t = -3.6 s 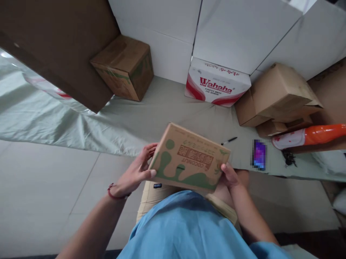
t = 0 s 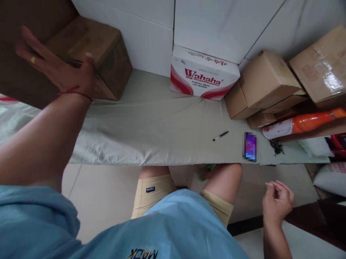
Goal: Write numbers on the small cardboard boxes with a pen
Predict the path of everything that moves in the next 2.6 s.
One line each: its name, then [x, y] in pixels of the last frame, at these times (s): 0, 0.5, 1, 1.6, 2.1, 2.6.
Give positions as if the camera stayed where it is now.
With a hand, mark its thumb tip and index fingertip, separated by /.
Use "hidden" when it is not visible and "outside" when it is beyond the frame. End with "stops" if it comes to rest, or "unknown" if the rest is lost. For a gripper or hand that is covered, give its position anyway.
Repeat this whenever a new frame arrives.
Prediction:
brown and green coconut cardboard box: [97, 58] [99, 63] [195, 149] [219, 165] [210, 153] [205, 146]
left hand: [98, 71]/[21, 31] [109, 80]/[49, 46] [152, 143]/[163, 144] [174, 144]/[189, 140] [174, 144]/[186, 146] [171, 146]/[184, 149]
right hand: [269, 183]/[270, 184] [264, 181]/[265, 181] [248, 160]/[238, 151] [250, 168]/[242, 159] unknown

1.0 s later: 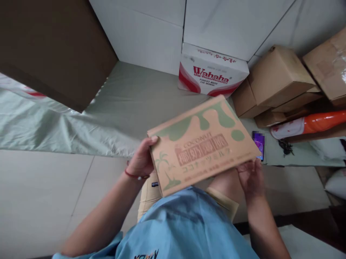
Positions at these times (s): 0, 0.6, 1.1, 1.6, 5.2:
brown and green coconut cardboard box: [202, 145] [226, 162] [217, 150] [215, 143] [206, 146]
left hand: [162, 137]/[171, 139] [184, 138]/[196, 135] [182, 139]/[193, 142] [179, 142]/[191, 145] [181, 134]/[188, 128]
right hand: [256, 157]/[245, 149] [258, 166]/[249, 157] unknown

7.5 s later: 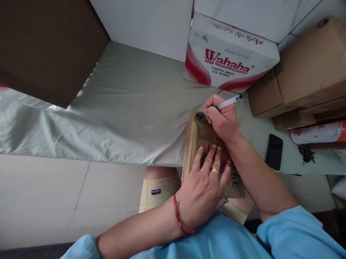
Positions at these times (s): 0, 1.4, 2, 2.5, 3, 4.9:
black and white pen: [223, 105] [229, 103] [227, 103] [225, 105] [271, 99] [249, 141]
right hand: [204, 107]/[206, 115] [215, 100]/[216, 110] [214, 100]/[215, 111] [212, 106]/[214, 114] [257, 85]/[250, 84] unknown

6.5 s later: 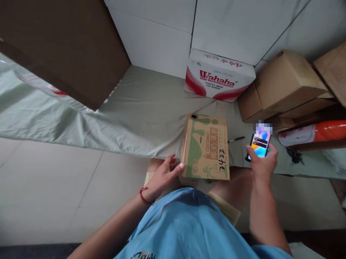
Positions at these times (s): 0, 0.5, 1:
black smartphone: [259, 144] [265, 155] hidden
left hand: [184, 162]/[178, 155] [186, 159]/[180, 150] [189, 161]/[185, 151]
right hand: [246, 146]/[265, 145] [255, 158]/[271, 161] unknown

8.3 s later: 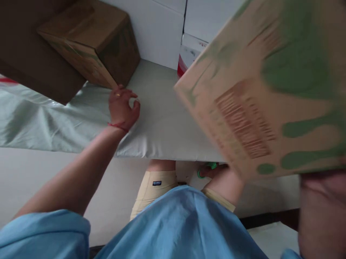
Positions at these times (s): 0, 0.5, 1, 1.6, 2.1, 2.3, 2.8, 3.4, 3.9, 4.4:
brown and green coconut cardboard box: hidden [192, 152] [204, 155] [182, 144] [185, 142] [200, 138] [207, 135] [214, 147] [214, 137] [206, 151]
left hand: [142, 99]/[142, 99] [144, 170]/[154, 156] [188, 199]/[192, 168] [136, 145]/[144, 132] [142, 154]/[135, 134] [159, 162]/[147, 133] [168, 166]/[165, 146] [170, 183]/[174, 148] [173, 169]/[173, 155] [172, 159]/[175, 151]

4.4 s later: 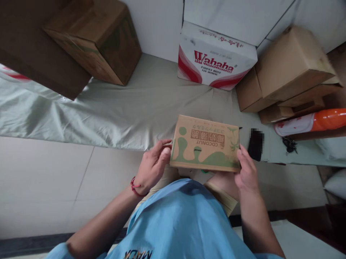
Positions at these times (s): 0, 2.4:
brown and green coconut cardboard box: [205, 144] [215, 163]
left hand: [171, 150]/[174, 144] [214, 189]/[213, 192]

